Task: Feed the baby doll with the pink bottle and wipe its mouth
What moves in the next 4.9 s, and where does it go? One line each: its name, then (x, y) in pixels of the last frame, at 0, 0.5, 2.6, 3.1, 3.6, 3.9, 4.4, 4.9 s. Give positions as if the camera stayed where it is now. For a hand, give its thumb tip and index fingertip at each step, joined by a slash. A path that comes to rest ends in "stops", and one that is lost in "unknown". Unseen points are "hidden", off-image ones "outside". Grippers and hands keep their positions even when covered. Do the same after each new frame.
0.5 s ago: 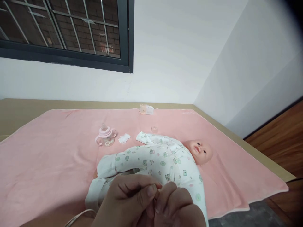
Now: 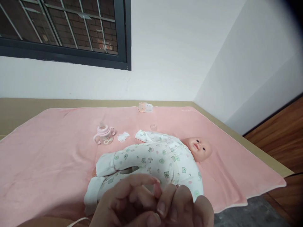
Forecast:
pink baby bottle with handles: (105, 134) (105, 134) (105, 134) (105, 134) (105, 134) (105, 134) (103, 137) (136, 122)
clear plastic bottle cap: (153, 127) (153, 127) (153, 127) (153, 127) (134, 117) (118, 108) hidden hidden

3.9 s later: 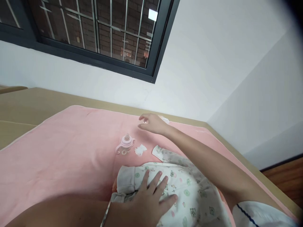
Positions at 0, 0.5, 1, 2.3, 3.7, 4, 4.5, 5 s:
pink baby bottle with handles: (125, 144) (124, 147) (156, 136) (182, 142) stops
left hand: (166, 212)/(176, 196) (167, 209)/(177, 195) outside/(176, 196) (161, 220)/(174, 196) (163, 205)/(175, 195) (165, 207)/(175, 195) (161, 203)/(174, 194) (162, 205)/(174, 194)
right hand: (141, 126)/(140, 121) (126, 144)/(126, 140) (158, 138)/(158, 131) (190, 144)/(185, 138) (185, 140)/(183, 135) (184, 140)/(183, 136) (187, 141)/(186, 136) (194, 132)/(198, 129)

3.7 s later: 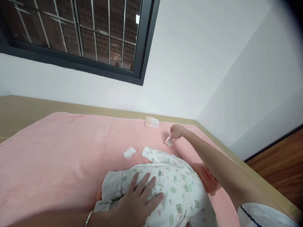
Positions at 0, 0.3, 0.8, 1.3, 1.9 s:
right hand: (174, 139)/(172, 135) (173, 140)/(172, 135) (175, 140)/(174, 136) (181, 130)/(185, 127) (185, 150)/(183, 145)

